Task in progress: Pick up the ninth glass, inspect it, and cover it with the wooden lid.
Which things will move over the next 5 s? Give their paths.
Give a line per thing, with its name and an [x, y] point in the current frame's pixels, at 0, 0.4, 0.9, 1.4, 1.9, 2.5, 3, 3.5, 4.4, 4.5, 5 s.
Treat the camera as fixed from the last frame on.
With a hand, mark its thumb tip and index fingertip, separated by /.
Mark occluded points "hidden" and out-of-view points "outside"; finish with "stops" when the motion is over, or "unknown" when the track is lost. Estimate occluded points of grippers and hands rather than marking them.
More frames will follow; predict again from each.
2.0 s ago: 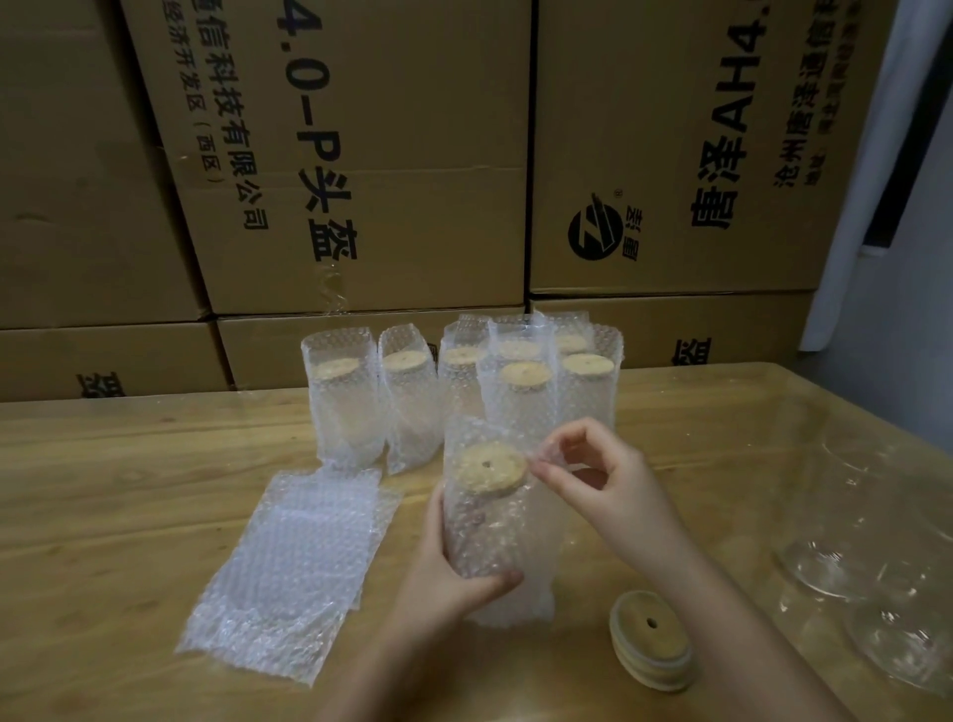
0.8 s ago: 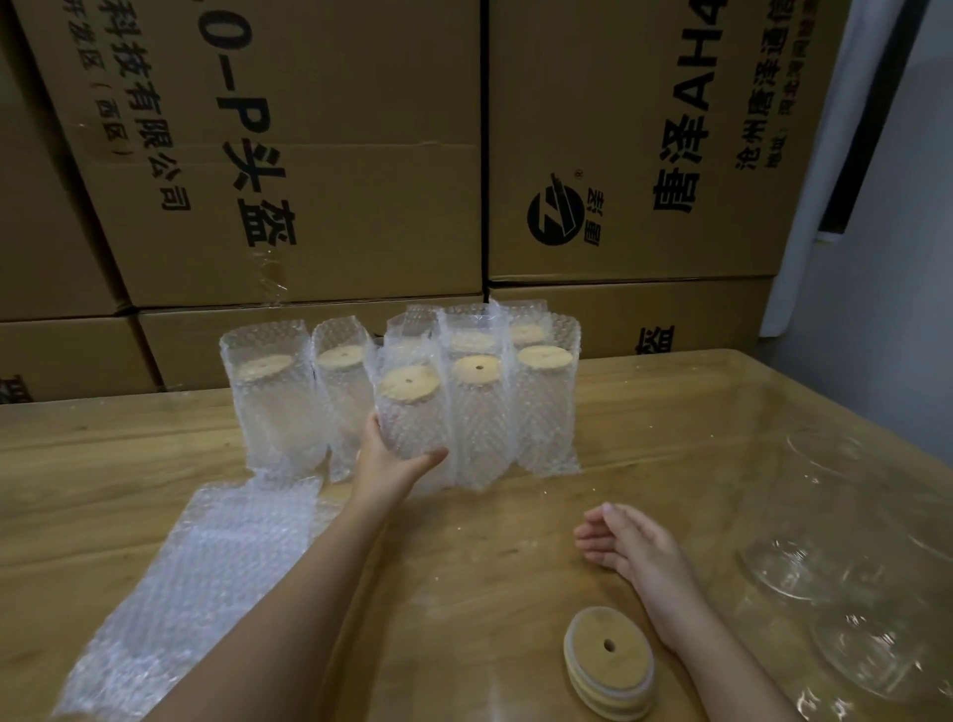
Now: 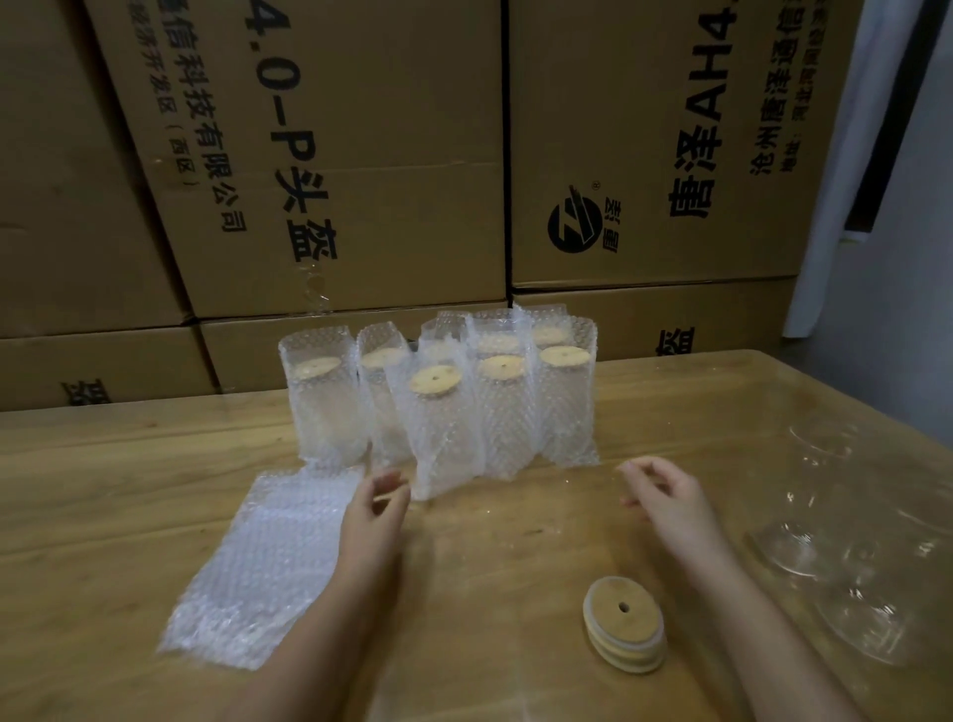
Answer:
clear drinking glass: [807, 499] [798, 524] [529, 469] [456, 482] [456, 505] [438, 489] [459, 516] [422, 490] [461, 501] [457, 501] [463, 486]
left hand: [405, 487]/[404, 474] [410, 552]/[424, 543] [429, 502]/[454, 507] [391, 499]/[430, 502] [416, 503]/[404, 485] [381, 495]/[396, 491] [398, 499]/[412, 482] [370, 496]/[379, 489] [400, 488]/[406, 467] [389, 483]/[399, 465] [394, 453]/[416, 447]
right hand: [624, 469]/[616, 475] [773, 460]/[804, 440] [565, 450]/[559, 448] [506, 483]/[486, 442] [491, 478]/[485, 431] [472, 494]/[473, 466] [520, 453]/[484, 450] [469, 485]/[473, 437] [474, 505]/[480, 439] [467, 533]/[460, 451] [467, 477]/[478, 416]

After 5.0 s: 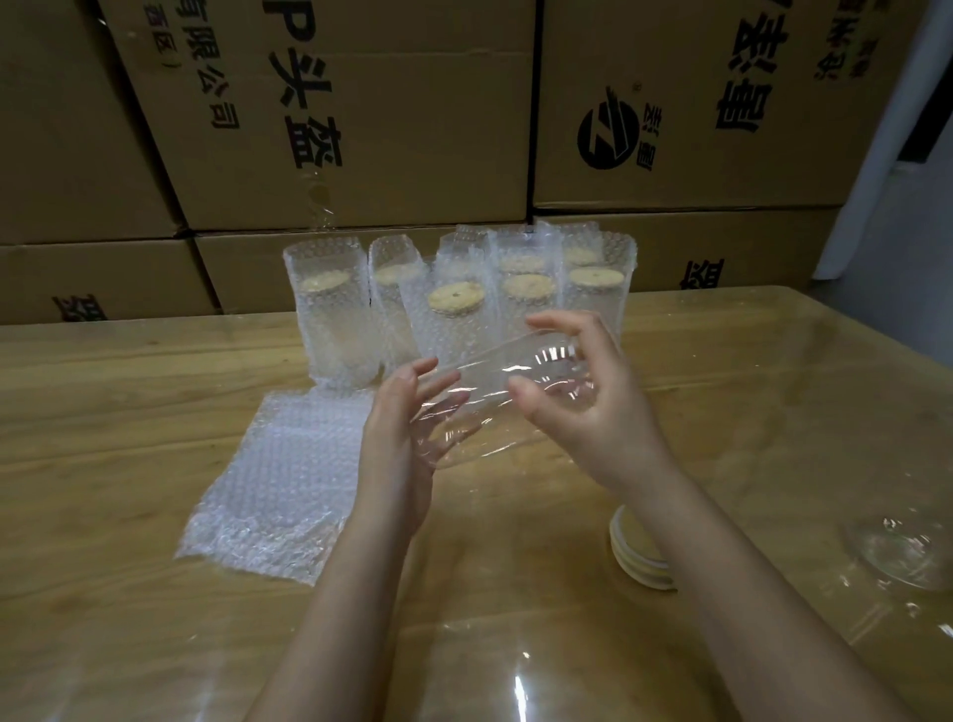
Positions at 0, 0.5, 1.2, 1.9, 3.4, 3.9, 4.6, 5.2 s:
clear drinking glass: [499, 399] [533, 431] [503, 407] [484, 414] [468, 407] [504, 408] [513, 408] [488, 480]
left hand: [419, 365]/[440, 362] [580, 454]/[510, 337] [486, 364]/[480, 345] [472, 356]/[482, 348] [424, 389]/[466, 344] [461, 414]/[485, 345] [486, 396]/[482, 354] [471, 342]/[536, 391]
right hand: [508, 385]/[520, 321] [598, 319]/[592, 281] [544, 364]/[509, 330] [512, 369]/[513, 293] [499, 380]/[451, 419] [491, 393]/[469, 409] [595, 336]/[518, 312] [502, 398]/[481, 351]

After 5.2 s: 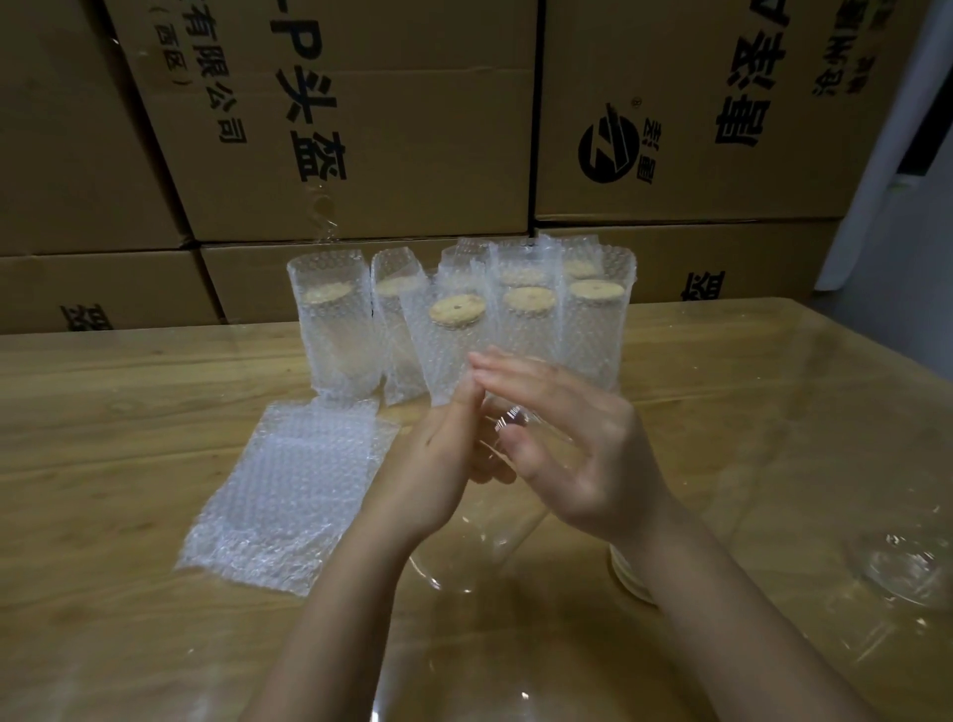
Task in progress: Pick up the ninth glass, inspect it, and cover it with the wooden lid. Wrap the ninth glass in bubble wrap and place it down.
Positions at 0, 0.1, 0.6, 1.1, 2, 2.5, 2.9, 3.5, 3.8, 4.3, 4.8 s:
clear drinking glass: [484, 499] [494, 497] [494, 480] [500, 482] [489, 487] stops
round wooden lid: [660, 543] [660, 543] [660, 543] [640, 525] [483, 402] [486, 407] stops
bubble wrap pouch: [283, 502] [283, 502] [283, 502] [283, 502] [274, 499] [252, 478] [347, 381] [422, 305] [503, 258] [476, 291] [518, 319]
left hand: [471, 357]/[535, 406] [464, 360]/[538, 402] [425, 400]/[493, 411] [432, 423]/[490, 417] [358, 479]/[343, 467] [301, 426]/[307, 431] [304, 369]/[316, 358] [366, 310]/[362, 235] [374, 357]/[377, 315] [364, 349]/[368, 347] [297, 341]/[353, 307]
right hand: [501, 413]/[480, 366] [509, 400]/[487, 365] [581, 503]/[579, 432] [621, 541]/[627, 506] [483, 435]/[490, 396] [486, 435]/[472, 404] [483, 437]/[456, 405] [559, 334]/[544, 362] [617, 312]/[583, 325] [627, 325]/[616, 323] [709, 278]/[666, 269]

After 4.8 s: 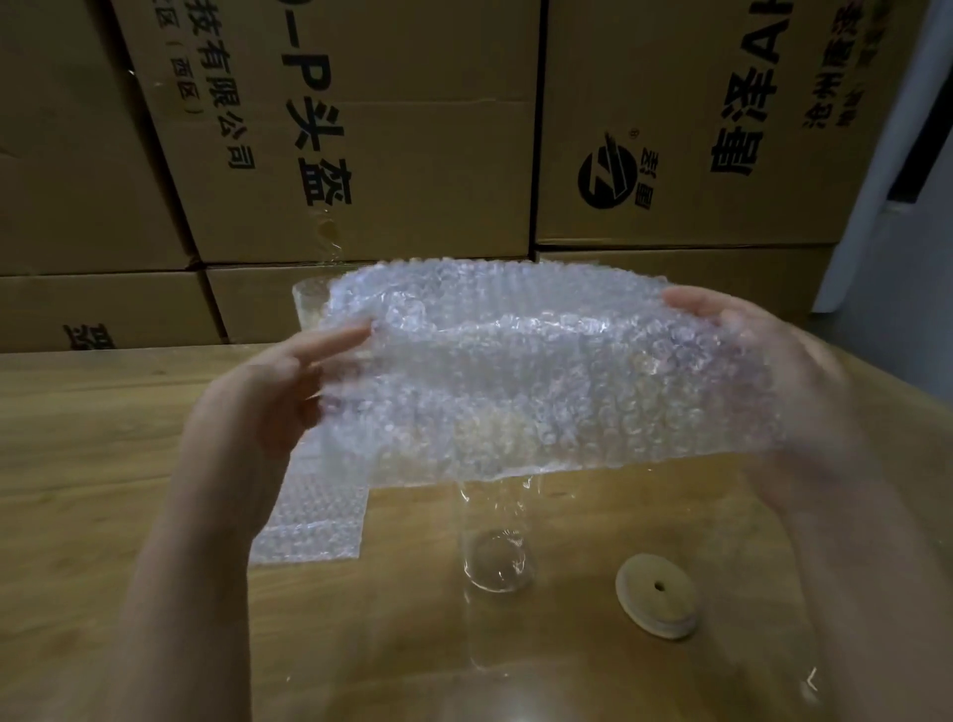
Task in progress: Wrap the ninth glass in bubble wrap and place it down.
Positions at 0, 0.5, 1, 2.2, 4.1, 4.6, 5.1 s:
bubble wrap pouch: [536, 372] [491, 402] [501, 367] [474, 329] hidden hidden hidden
left hand: [305, 370]/[362, 337] [351, 385]/[319, 296] [330, 358]/[299, 286] [566, 464]/[548, 381] unknown
right hand: [711, 311]/[669, 303] [625, 383]/[642, 323] [669, 339]/[667, 315] [508, 400]/[537, 408] unknown

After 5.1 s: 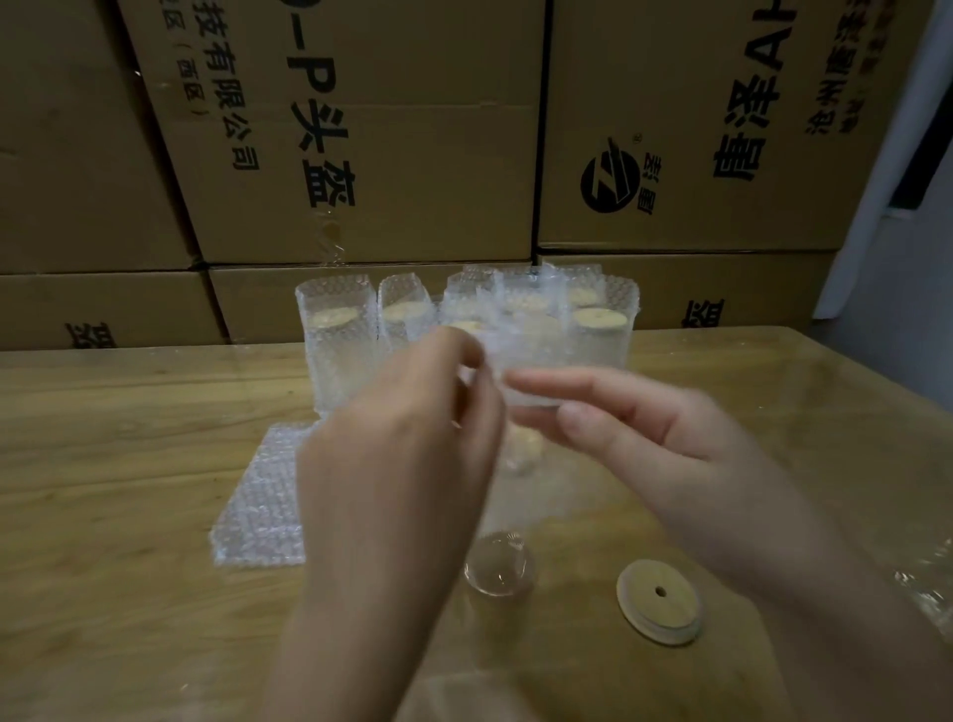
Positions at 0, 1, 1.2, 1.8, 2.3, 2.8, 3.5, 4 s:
clear drinking glass: [502, 529] [595, 322] [533, 373] [527, 390] [498, 507] [486, 518] [477, 516] [479, 514]
round wooden lid: [517, 444] [736, 296] [656, 318] [581, 345] [503, 438] [486, 445] [478, 454] [479, 444]
bubble wrap pouch: hidden [418, 508] [407, 517] [467, 496] [491, 522] [483, 522] [475, 497] [476, 494]

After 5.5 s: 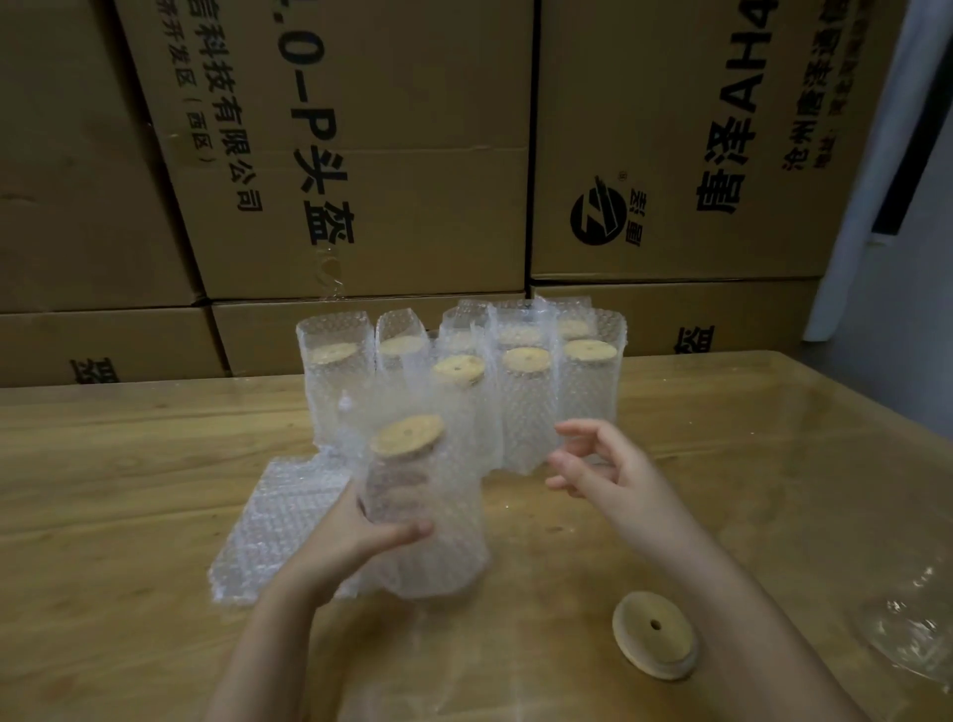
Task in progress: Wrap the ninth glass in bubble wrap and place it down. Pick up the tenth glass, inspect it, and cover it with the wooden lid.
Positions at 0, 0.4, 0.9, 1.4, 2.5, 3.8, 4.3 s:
clear drinking glass: [421, 503] [372, 434] [402, 430] stops
round wooden lid: [407, 436] [361, 378] [394, 377] stops
bubble wrap pouch: [417, 488] [371, 422] [401, 419] stops
clear drinking glass: [913, 603] [913, 603] [913, 603] [913, 603] [913, 603] [463, 492] [461, 518]
left hand: [435, 534]/[422, 471] [401, 431]/[335, 397] [429, 428]/[369, 398] [430, 429]/[375, 390] [433, 574]/[445, 574] [397, 500]/[402, 487] [408, 512]/[402, 483]
right hand: [550, 457]/[550, 432] [630, 521]/[618, 535] [634, 520]/[622, 535] [634, 520]/[622, 534] outside [498, 511]/[530, 457] [519, 495]/[524, 439]

